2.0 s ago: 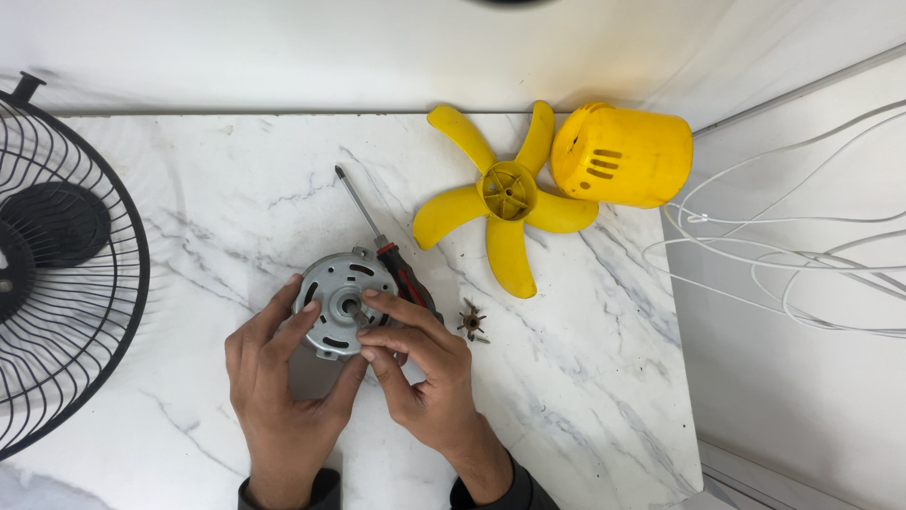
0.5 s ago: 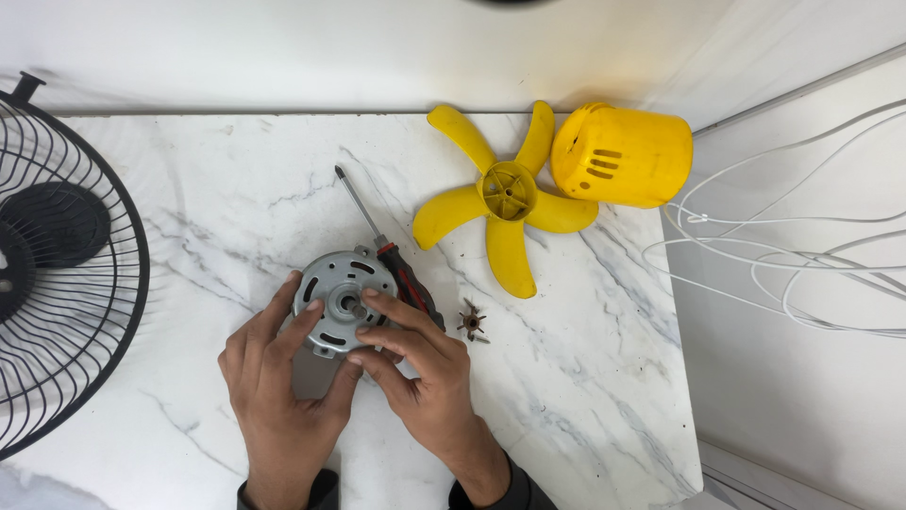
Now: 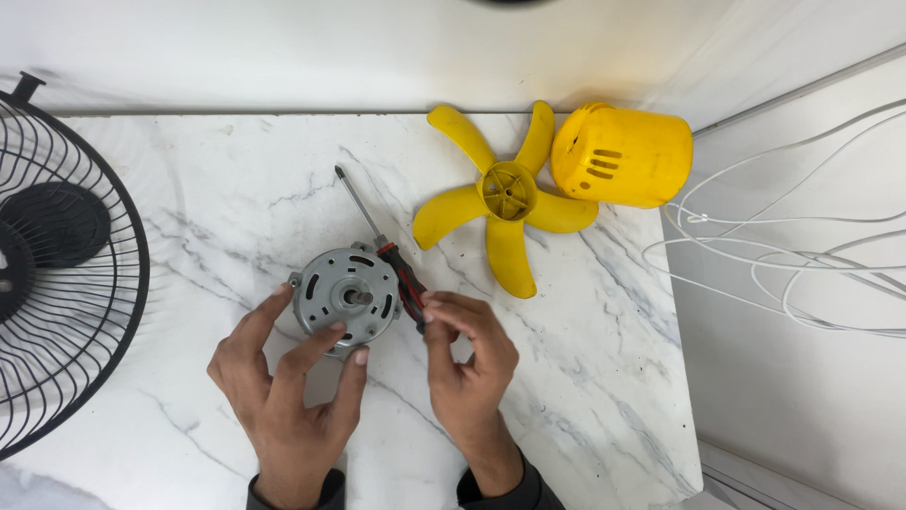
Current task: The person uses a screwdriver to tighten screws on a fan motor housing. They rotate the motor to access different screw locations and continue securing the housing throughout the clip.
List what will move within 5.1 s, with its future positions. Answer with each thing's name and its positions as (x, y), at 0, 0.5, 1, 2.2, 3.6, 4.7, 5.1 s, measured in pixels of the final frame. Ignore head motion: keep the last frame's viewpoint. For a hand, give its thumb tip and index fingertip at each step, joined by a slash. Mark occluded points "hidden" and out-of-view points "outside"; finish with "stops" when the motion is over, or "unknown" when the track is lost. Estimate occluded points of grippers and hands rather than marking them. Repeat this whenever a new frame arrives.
grey metal fan motor: (344, 300) (345, 306) (340, 305) (347, 306) (343, 306) (318, 288) (317, 288)
red and black screwdriver: (388, 252) (386, 252) (394, 249) (435, 325) (509, 353) (498, 300) (504, 305)
left hand: (361, 347)/(332, 328) (373, 341)/(354, 339) (364, 343)/(355, 336) (385, 349)/(363, 337) (398, 337)/(286, 276) (377, 316)/(278, 263) (361, 313)/(269, 259)
right hand: (432, 311)/(432, 308) (402, 329)/(418, 280) (427, 304)/(449, 278) (441, 378)/(523, 330) (518, 359)/(508, 312) (497, 306)/(514, 246) (525, 309)/(525, 251)

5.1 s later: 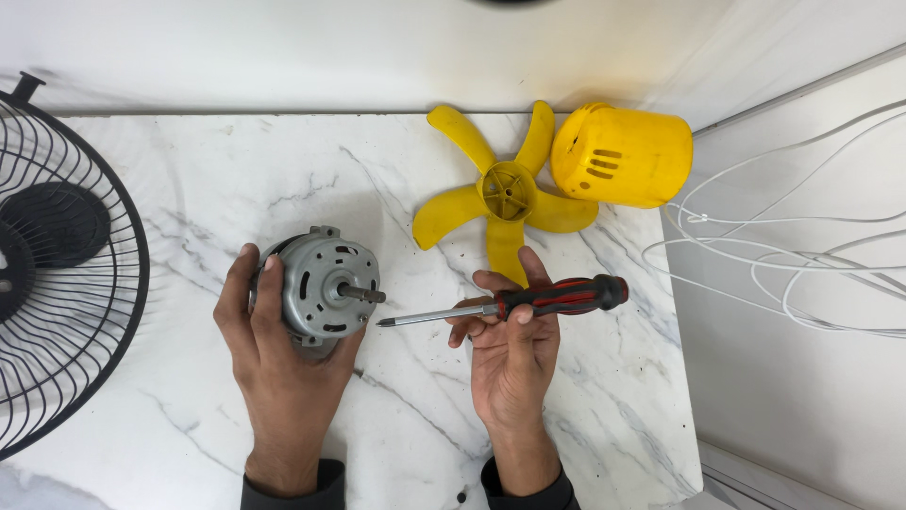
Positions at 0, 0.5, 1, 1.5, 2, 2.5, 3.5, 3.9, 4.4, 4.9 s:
red and black screwdriver: (504, 305) (501, 320) (502, 325) (504, 326) (506, 338) (505, 341) (505, 317) (503, 322) (506, 334) (510, 341)
left hand: (362, 313)/(272, 258) (358, 311)/(278, 264) (360, 312)/(286, 268) (360, 313)/(290, 270) (361, 319)/(285, 268) (357, 315)/(286, 270) (344, 313)/(281, 270) (343, 314)/(279, 271) (352, 316)/(286, 272) (383, 330)/(313, 282)
right hand: (524, 309)/(524, 252) (507, 326)/(521, 263) (489, 338)/(527, 267) (489, 342)/(514, 278) (475, 346)/(513, 280) (487, 352)/(525, 274) (498, 331)/(524, 263) (494, 340)/(516, 274) (496, 358)/(510, 281) (481, 345)/(512, 287)

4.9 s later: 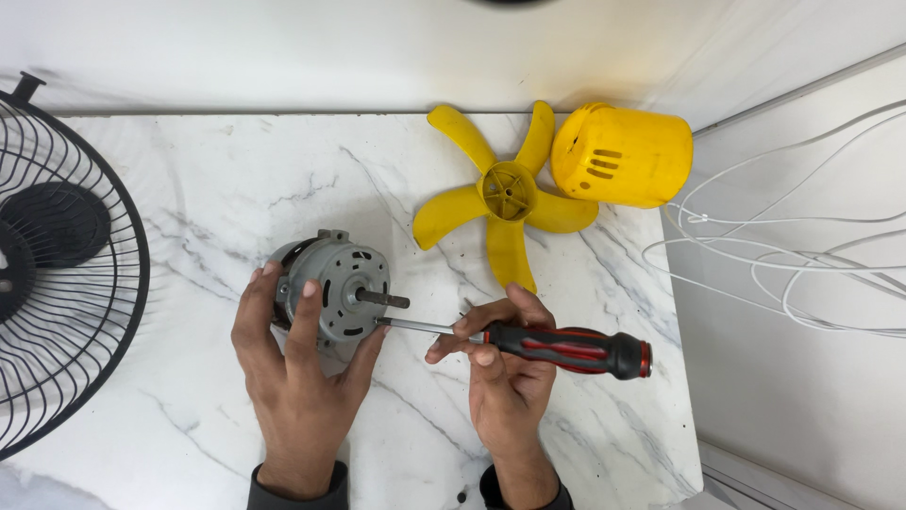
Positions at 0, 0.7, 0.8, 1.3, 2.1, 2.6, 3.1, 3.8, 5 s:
red and black screwdriver: (511, 340) (513, 340) (513, 344) (516, 331) (523, 347) (512, 314) (510, 315) (506, 325) (503, 335)
left hand: (382, 329)/(310, 281) (381, 331)/(337, 302) (380, 329)/(337, 301) (388, 333)/(354, 305) (389, 334)/(384, 325) (388, 326)/(376, 315) (385, 325)/(372, 316) (381, 326)/(364, 317) (377, 327)/(352, 311)
right hand: (481, 344)/(513, 285) (489, 350)/(519, 281) (490, 354)/(517, 282) (491, 345)/(523, 275) (480, 350)/(523, 291) (499, 322)/(515, 260) (494, 319)/(510, 262) (506, 340)/(516, 263) (480, 342)/(499, 285)

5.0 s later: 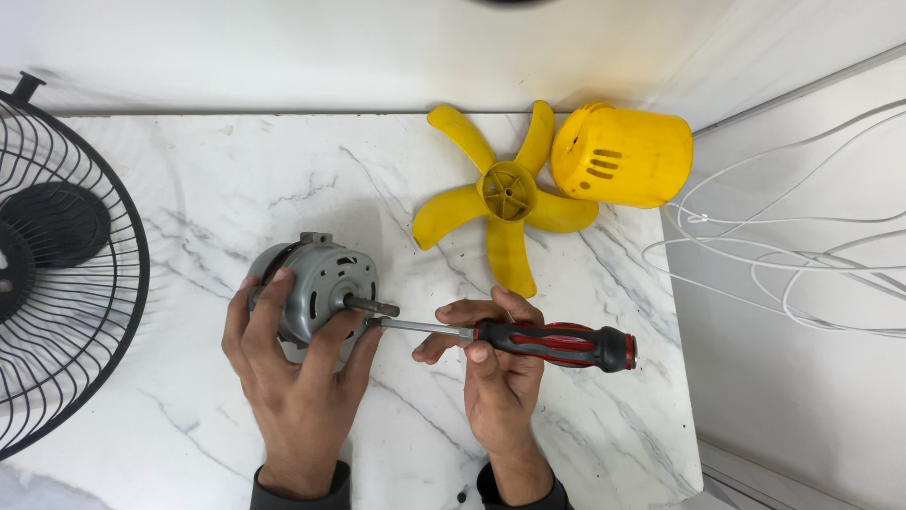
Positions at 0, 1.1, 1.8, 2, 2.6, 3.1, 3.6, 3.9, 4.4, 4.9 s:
right hand: (479, 343)/(498, 285) (471, 350)/(494, 286) (488, 341)/(498, 274) (484, 345)/(494, 277) (477, 352)/(493, 283) (501, 356)/(518, 277) (505, 358)/(517, 275) (487, 350)/(513, 276) (489, 338)/(513, 265) (479, 350)/(515, 275)

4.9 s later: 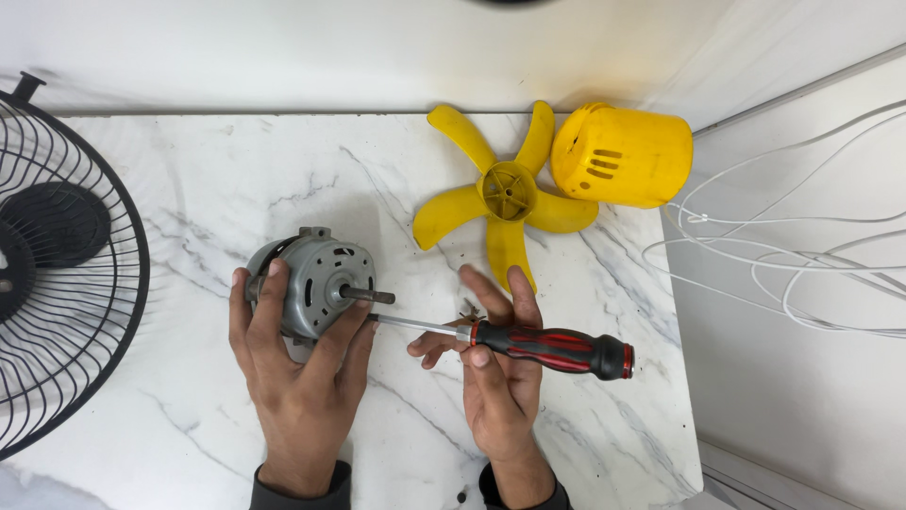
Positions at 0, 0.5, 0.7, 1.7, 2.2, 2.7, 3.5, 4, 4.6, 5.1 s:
grey metal fan motor: (314, 288) (333, 289) (332, 289) (311, 289) (315, 289) (304, 290) (323, 290) (310, 290) (311, 293) (321, 292)
red and black screwdriver: (500, 339) (511, 313) (513, 326) (495, 336) (497, 334) (488, 339) (506, 334) (496, 345) (498, 349) (506, 333)
left hand: (372, 328)/(358, 309) (383, 326)/(384, 318) (387, 329)/(379, 322) (368, 325)/(351, 311) (367, 328)/(360, 314) (360, 328)/(348, 312) (377, 328)/(374, 320) (368, 331)/(354, 318) (373, 336)/(360, 321) (380, 329)/(372, 318)

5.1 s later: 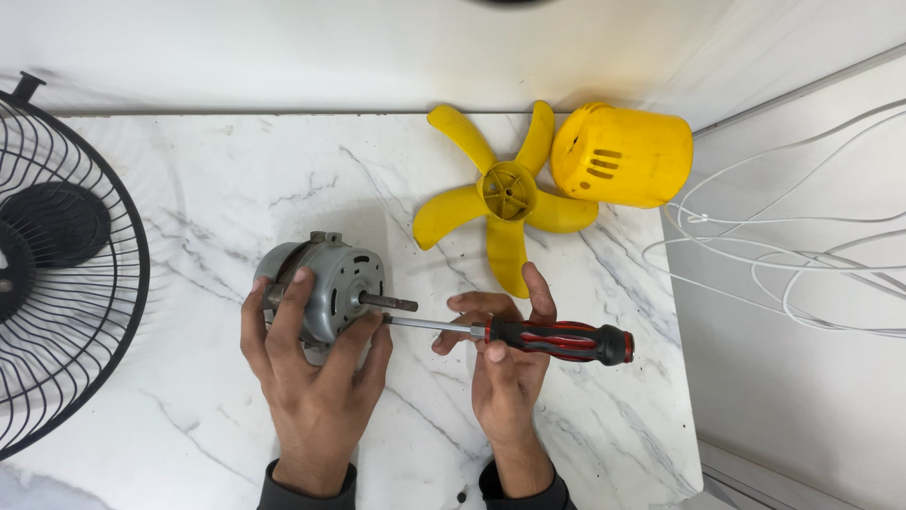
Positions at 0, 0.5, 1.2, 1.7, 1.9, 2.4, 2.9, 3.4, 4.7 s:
red and black screwdriver: (507, 333) (505, 337) (493, 350) (511, 342) (506, 337) (508, 337) (507, 327) (500, 334) (508, 323)
left hand: (380, 329)/(372, 318) (381, 328)/(370, 319) (371, 336)/(352, 323) (383, 324)/(375, 320) (376, 328)/(365, 319) (380, 326)/(376, 329) (380, 331)/(369, 326) (375, 334)/(354, 323) (393, 330)/(378, 324)
right hand: (493, 340)/(529, 265) (487, 341)/(527, 272) (484, 356)/(514, 287) (485, 346)/(533, 276) (484, 339)/(533, 273) (466, 339)/(514, 283) (488, 334)/(519, 275) (486, 339)/(524, 274) (483, 329)/(577, 273)

